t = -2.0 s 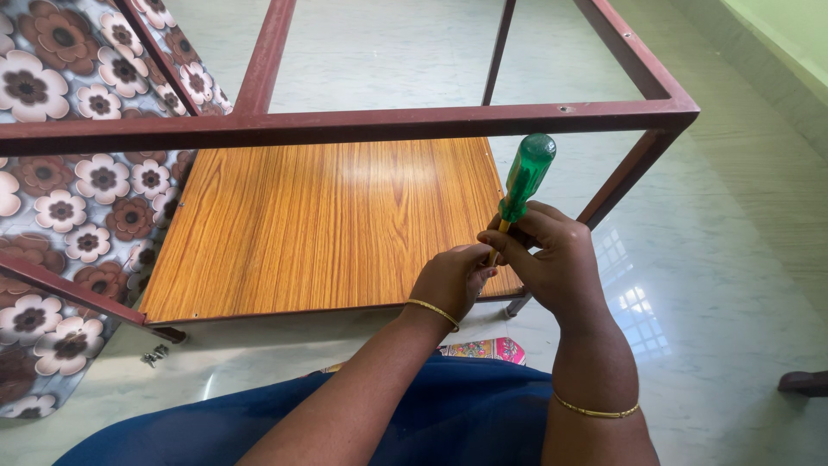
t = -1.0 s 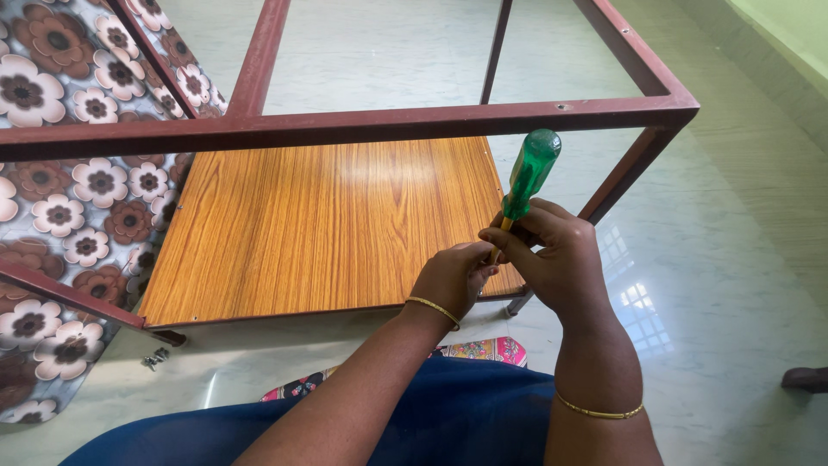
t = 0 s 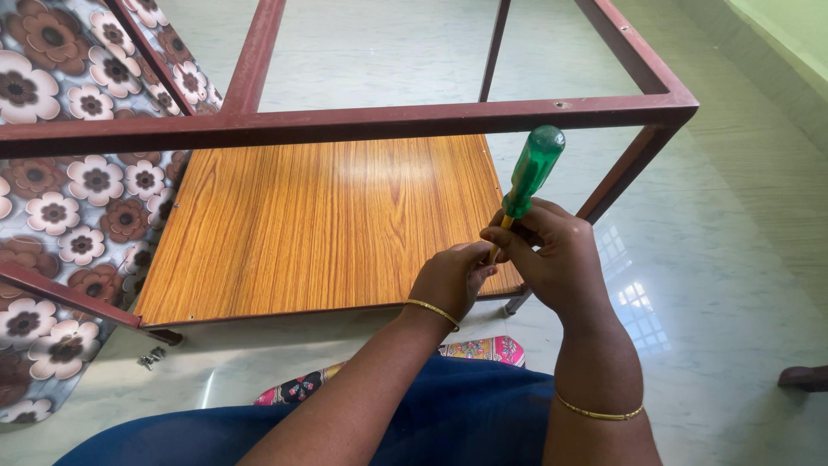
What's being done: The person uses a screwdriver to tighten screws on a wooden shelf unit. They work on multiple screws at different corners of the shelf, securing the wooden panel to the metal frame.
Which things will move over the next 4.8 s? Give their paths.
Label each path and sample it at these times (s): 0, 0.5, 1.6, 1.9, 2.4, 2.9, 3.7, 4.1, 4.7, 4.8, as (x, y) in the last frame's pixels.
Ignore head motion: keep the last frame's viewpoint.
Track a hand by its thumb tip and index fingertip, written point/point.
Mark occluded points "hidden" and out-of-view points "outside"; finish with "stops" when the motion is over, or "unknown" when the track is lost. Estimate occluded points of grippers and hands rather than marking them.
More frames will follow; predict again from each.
green-handled screwdriver: (519, 201) (525, 198) (511, 198) (515, 200) (517, 205) (516, 210) (510, 203) (496, 204) (507, 200) (508, 198)
right hand: (493, 233)/(495, 222) (496, 229)/(501, 219) (491, 235)/(500, 209) (496, 229)/(506, 208) (500, 229)/(504, 215) (503, 232)/(500, 223) (488, 233)/(486, 221) (488, 233)/(480, 223) (491, 231)/(485, 221) (495, 228)/(487, 219)

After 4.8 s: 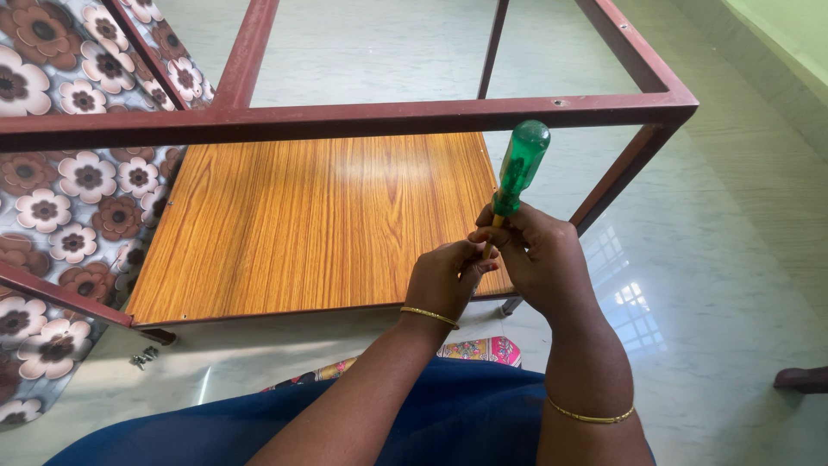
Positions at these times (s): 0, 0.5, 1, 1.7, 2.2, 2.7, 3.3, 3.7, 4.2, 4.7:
green-handled screwdriver: (506, 199) (510, 200) (512, 197) (502, 204) (507, 201) (532, 210) (531, 208) (521, 220) (537, 222) (538, 217)
left hand: (489, 260)/(488, 250) (485, 261)/(493, 254) (482, 259)/(488, 256) (484, 273)/(490, 261) (482, 266)/(490, 259) (489, 268)/(489, 265) (491, 278)/(487, 273) (483, 274)/(489, 268) (487, 300)/(477, 272) (465, 296)/(469, 301)
right hand: (493, 229)/(485, 220) (488, 232)/(489, 221) (485, 228)/(494, 208) (486, 237)/(478, 229) (490, 236)/(485, 231) (497, 202)/(506, 241) (502, 197)/(500, 242) (490, 217)/(492, 254) (503, 208)/(508, 251) (507, 202)/(505, 246)

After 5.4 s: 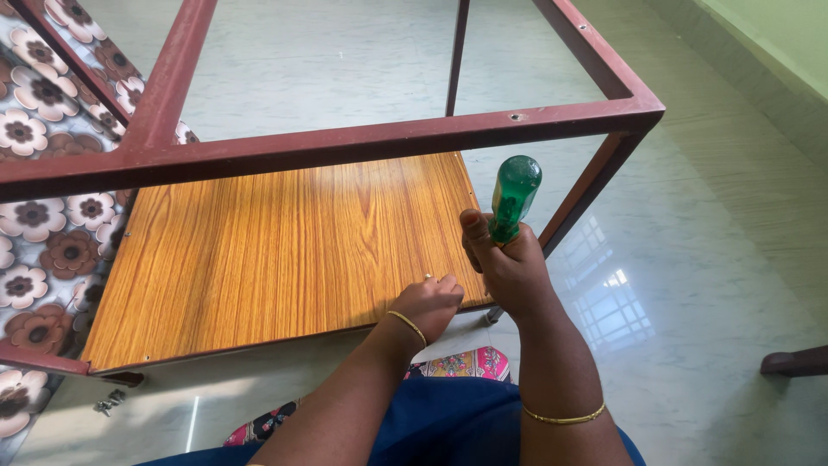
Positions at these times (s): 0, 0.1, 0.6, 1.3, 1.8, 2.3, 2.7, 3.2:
green-handled screwdriver: (503, 228) (504, 227) (504, 229) (499, 227) (494, 230) (488, 231) (488, 232) (484, 221)
left hand: (451, 305)/(449, 302) (451, 304)/(448, 303) (456, 311)/(448, 307) (451, 304)/(458, 303) (459, 316)/(458, 284) (460, 301)/(463, 289) (459, 299)/(460, 289) (464, 300)/(465, 284)
right hand: (471, 216)/(478, 258) (469, 218)/(477, 260) (469, 218)/(476, 262) (464, 219)/(468, 264) (458, 220)/(464, 265) (450, 225)/(460, 266) (450, 225)/(459, 267) (447, 217)/(450, 255)

